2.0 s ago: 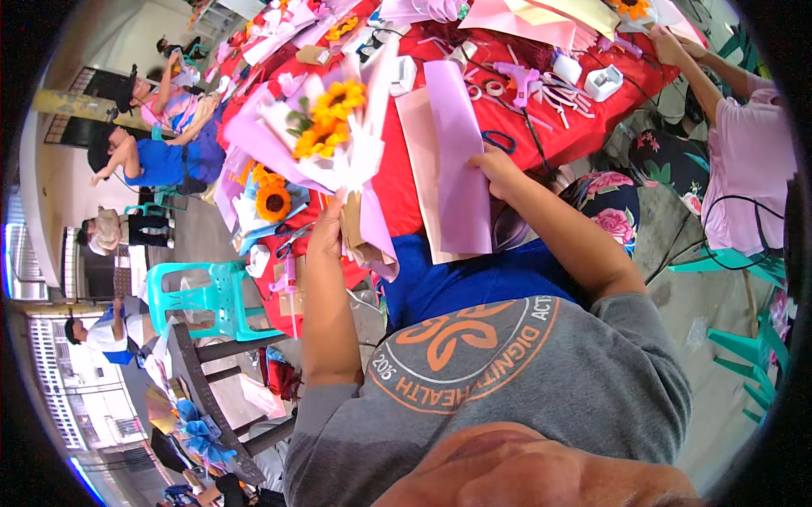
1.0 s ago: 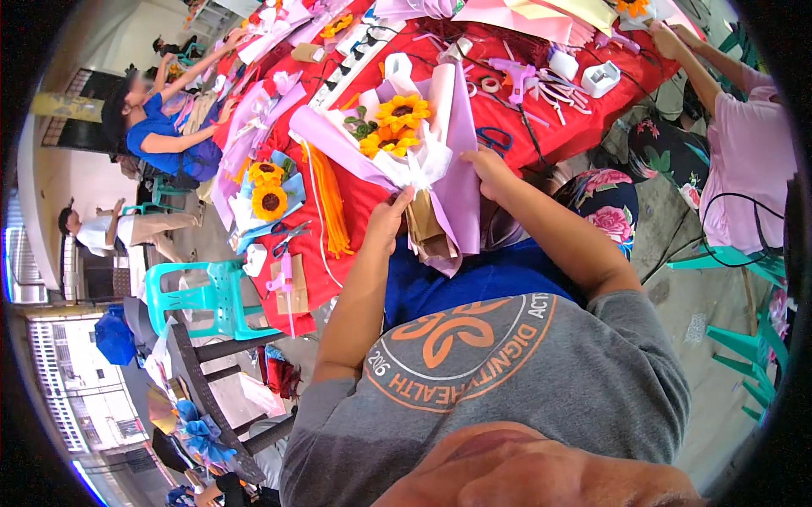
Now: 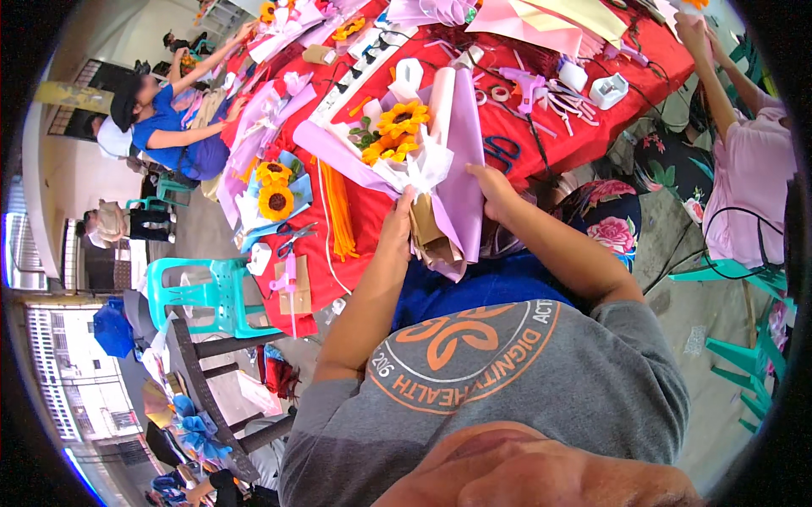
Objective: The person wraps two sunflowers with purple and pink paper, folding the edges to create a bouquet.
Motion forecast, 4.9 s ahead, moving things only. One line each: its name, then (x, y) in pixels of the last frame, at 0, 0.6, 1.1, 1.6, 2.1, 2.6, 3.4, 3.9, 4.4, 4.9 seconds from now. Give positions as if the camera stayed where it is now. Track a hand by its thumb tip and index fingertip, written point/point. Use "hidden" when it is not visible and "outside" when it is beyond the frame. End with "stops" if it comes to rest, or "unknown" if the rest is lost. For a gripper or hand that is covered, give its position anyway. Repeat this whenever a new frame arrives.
wrapped sunflower bouquet: (397, 153) (396, 153) (359, 149) (363, 153) (337, 144) (326, 149) (291, 158) (305, 157) (314, 157) (331, 151)
folded purple and pink wrapping paper: (463, 160) (463, 161) (455, 158) (447, 144) (451, 121) (442, 108) (425, 97) (427, 93) (446, 108) (448, 105)
left hand: (411, 187)/(424, 187) (408, 184)/(426, 186) (392, 202)/(396, 182) (393, 203)/(400, 191) (383, 216)/(382, 183) (386, 212)/(377, 182) (354, 220)/(358, 180) (377, 211)/(361, 183) (378, 218)/(361, 185) (388, 216)/(371, 187)
right hand: (468, 166)/(459, 171) (472, 163)/(461, 171) (473, 157)/(458, 161) (457, 133)/(451, 127) (456, 102)/(445, 87) (457, 95)/(444, 76) (436, 143)/(426, 130) (435, 155)/(425, 141) (462, 92)/(454, 71) (454, 109)/(452, 83)

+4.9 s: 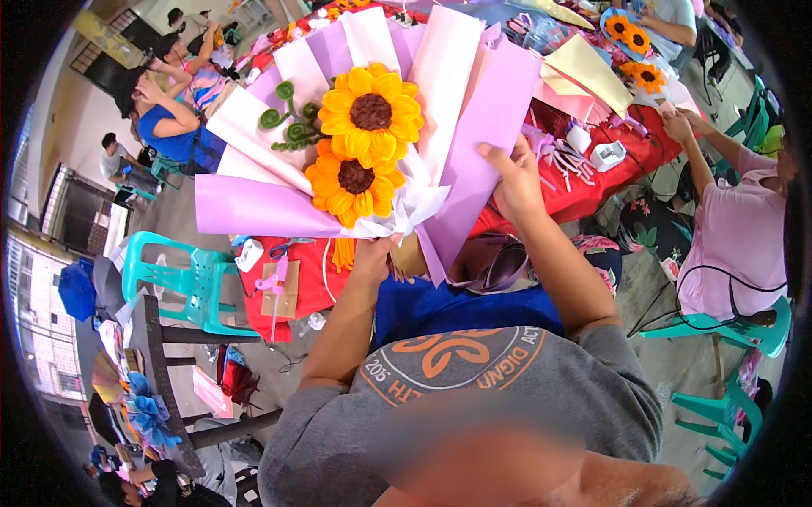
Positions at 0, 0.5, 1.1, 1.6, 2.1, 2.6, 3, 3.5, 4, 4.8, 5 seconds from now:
wrapped sunflower bouquet: (358, 162) (337, 164) (358, 165) (362, 168) stops
folded purple and pink wrapping paper: (480, 143) (455, 131) (478, 136) (476, 146) (482, 148) (483, 148) (487, 146) (489, 146) (488, 144) stops
right hand: (484, 148)/(487, 125) (454, 203)/(446, 185) (464, 188)/(463, 169) (482, 156)/(482, 140) (498, 137)/(496, 119) (497, 143)/(499, 121) (501, 146)/(502, 124) (504, 142)/(506, 123) stops

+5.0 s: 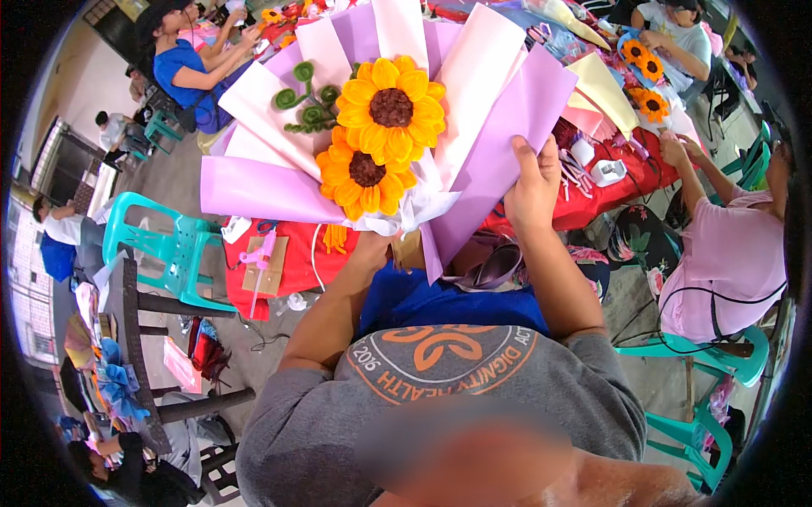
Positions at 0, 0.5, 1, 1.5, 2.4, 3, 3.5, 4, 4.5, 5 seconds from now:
wrapped sunflower bouquet: (370, 156) (357, 150) (341, 149) (352, 157) (338, 153) (347, 151) (354, 149) (361, 150) (355, 145) (346, 146)
folded purple and pink wrapping paper: (501, 143) (491, 135) (469, 133) (498, 139) (465, 127) (483, 127) (488, 123) (496, 130) (496, 124) (481, 123)
left hand: (405, 230)/(395, 191) (404, 217)/(392, 182) (393, 218)/(384, 187) (401, 221)/(389, 189) (398, 221)/(389, 186) (402, 218)/(390, 190) (406, 218)/(397, 196) (409, 220)/(397, 189) (403, 218)/(394, 191) (400, 217)/(386, 185)
right hand: (519, 141)/(525, 124) (500, 170)/(505, 152) (457, 206)/(458, 189) (468, 187)/(472, 169) (445, 215)/(445, 193) (452, 211)/(442, 196) (456, 208)/(447, 195) (461, 216)/(451, 203) (457, 216)/(450, 199) (466, 209)/(464, 185)

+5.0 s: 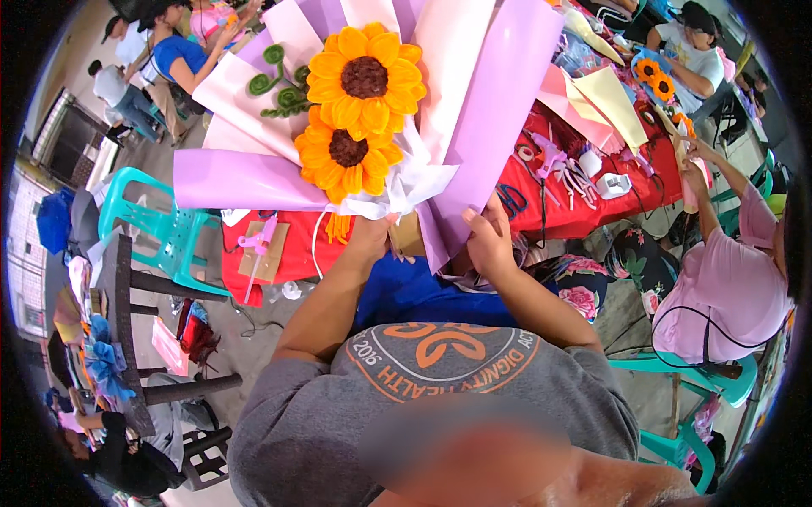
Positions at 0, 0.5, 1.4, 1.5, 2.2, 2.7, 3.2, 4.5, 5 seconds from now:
wrapped sunflower bouquet: (350, 134) (342, 136) (350, 138) (343, 137) (338, 139) (333, 135) (337, 134) (377, 148) (381, 145)
folded purple and pink wrapping paper: (491, 122) (471, 121) (473, 134) (468, 132) (455, 127) (453, 119) (452, 125) (445, 164) (446, 166)
left hand: (400, 211)/(388, 177) (390, 207)/(381, 176) (391, 212)/(385, 183) (385, 209)/(379, 178) (384, 216)/(386, 180) (380, 210)/(376, 174) (383, 210)/(379, 176) (391, 199)/(395, 192) (395, 195)/(404, 192)
right hand: (469, 208)/(468, 183) (468, 197)/(469, 176) (467, 205)/(462, 175) (472, 207)/(461, 178) (452, 204)/(449, 189) (453, 202)/(457, 197) (457, 199)/(462, 198) (453, 206)/(452, 204) (452, 206)/(451, 207)

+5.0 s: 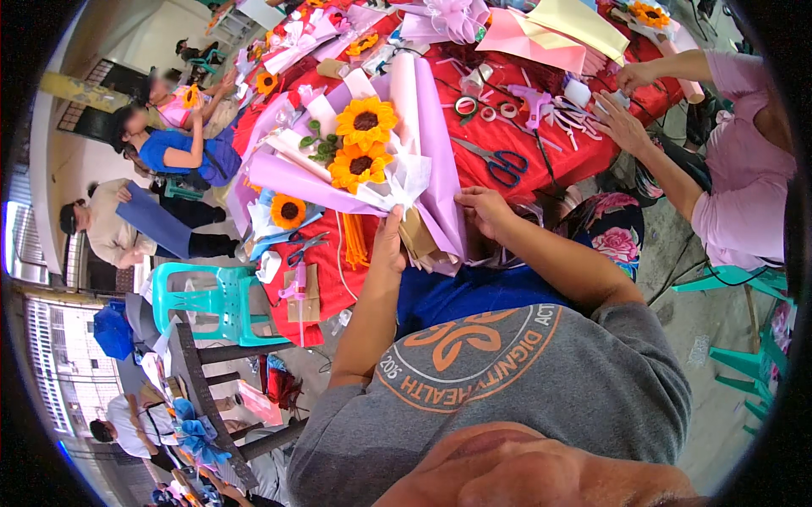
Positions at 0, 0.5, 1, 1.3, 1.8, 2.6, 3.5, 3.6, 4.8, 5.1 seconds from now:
wrapped sunflower bouquet: (364, 165) (366, 168) (370, 165) (373, 173) (370, 169) (354, 175) (375, 179) (373, 179) (374, 170) (376, 171)
folded purple and pink wrapping paper: (435, 157) (435, 160) (442, 157) (438, 166) (440, 163) (425, 158) (438, 178) (435, 177) (443, 170) (445, 171)
left hand: (395, 206)/(405, 198) (397, 207)/(408, 198) (397, 207)/(400, 196) (400, 208)/(412, 204) (404, 208)/(409, 198) (385, 211)/(401, 205) (395, 208)/(412, 206) (395, 208)/(413, 206) (409, 210)/(411, 203) (413, 211)/(408, 203)
right hand: (456, 193)/(456, 193) (457, 189)/(457, 189) (457, 193)/(458, 188) (450, 195)/(461, 189) (465, 192)/(459, 190) (465, 186)/(449, 187) (461, 197)/(456, 201) (460, 199)/(461, 201) (445, 206)/(464, 203) (452, 202)/(463, 202)

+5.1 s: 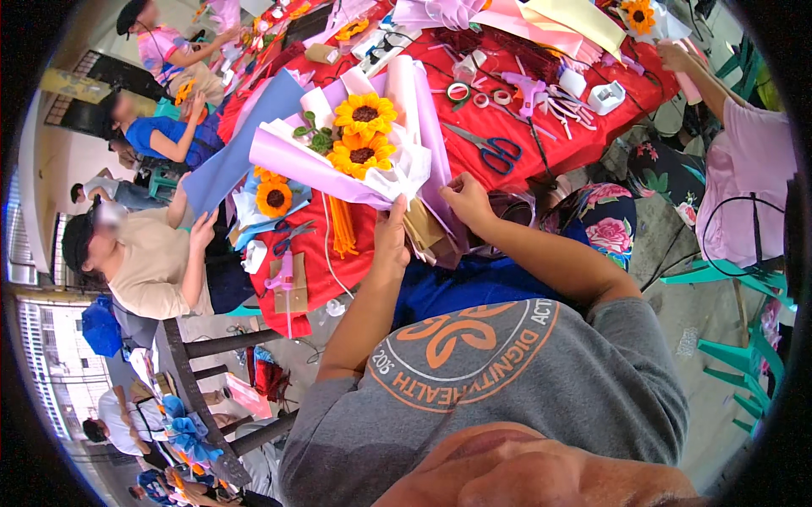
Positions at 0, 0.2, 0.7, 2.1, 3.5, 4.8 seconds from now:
wrapped sunflower bouquet: (365, 156) (366, 157) (364, 162) (346, 164) (354, 164) (360, 160)
folded purple and pink wrapping paper: (436, 157) (437, 158) (434, 158) (423, 148) (426, 153) (430, 153)
left hand: (403, 198)/(398, 190) (402, 198)/(397, 190) (398, 199)/(401, 193) (373, 198)/(396, 192) (383, 198)/(398, 192) (390, 199)/(402, 193)
right hand: (443, 189)/(454, 189) (446, 188)/(454, 190) (449, 194)/(457, 188) (442, 173)/(450, 182) (451, 186)/(452, 188) (445, 195)/(453, 196)

